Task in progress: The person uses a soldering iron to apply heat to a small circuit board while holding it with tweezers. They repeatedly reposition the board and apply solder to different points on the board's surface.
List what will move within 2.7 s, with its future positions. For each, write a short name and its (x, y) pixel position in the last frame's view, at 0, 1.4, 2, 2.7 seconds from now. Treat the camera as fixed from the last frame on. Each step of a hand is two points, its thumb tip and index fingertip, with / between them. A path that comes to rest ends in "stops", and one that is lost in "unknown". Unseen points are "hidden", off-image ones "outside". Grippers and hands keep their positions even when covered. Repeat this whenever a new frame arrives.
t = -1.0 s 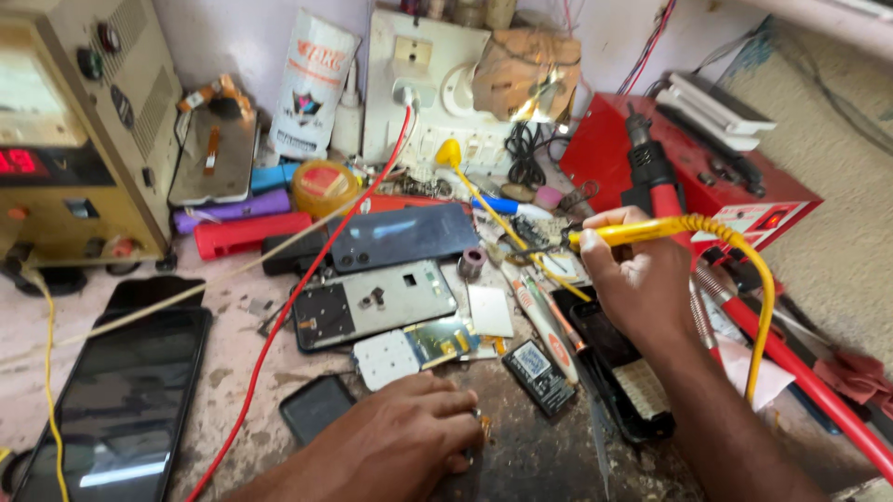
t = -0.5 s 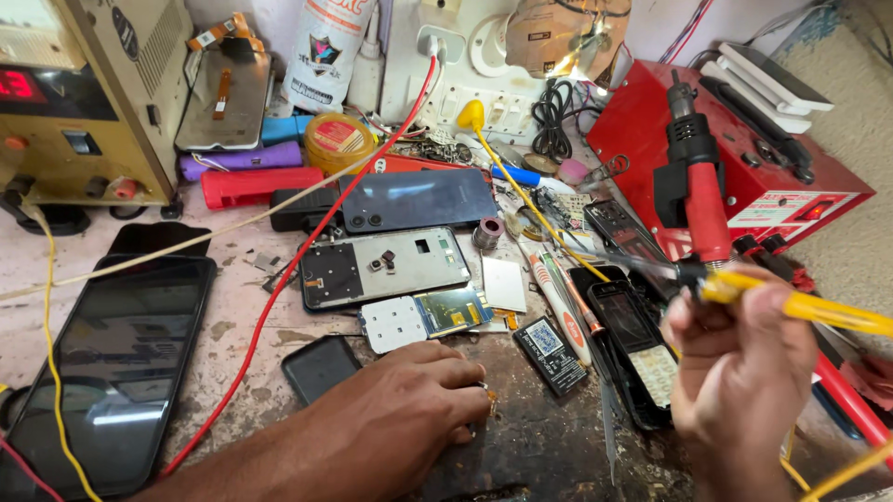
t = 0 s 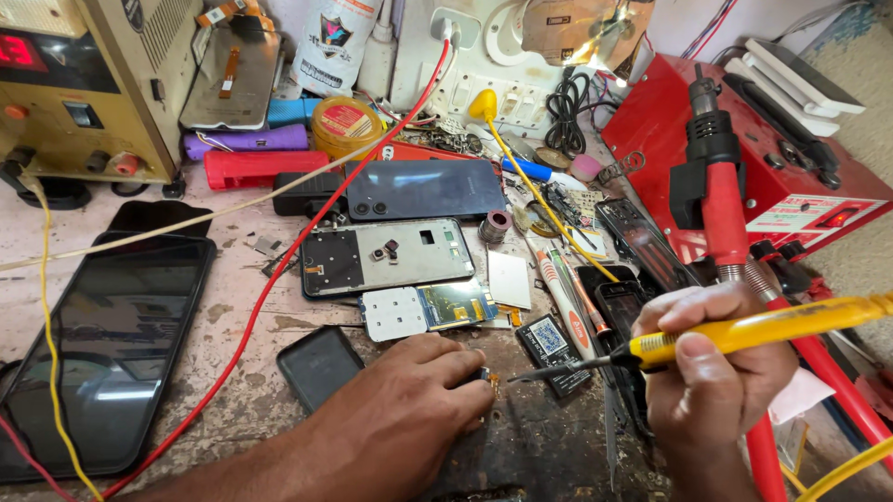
yellow soldering iron: (712, 339) (687, 334) stops
right hand: (690, 335)/(676, 327) (667, 332)/(655, 324) stops

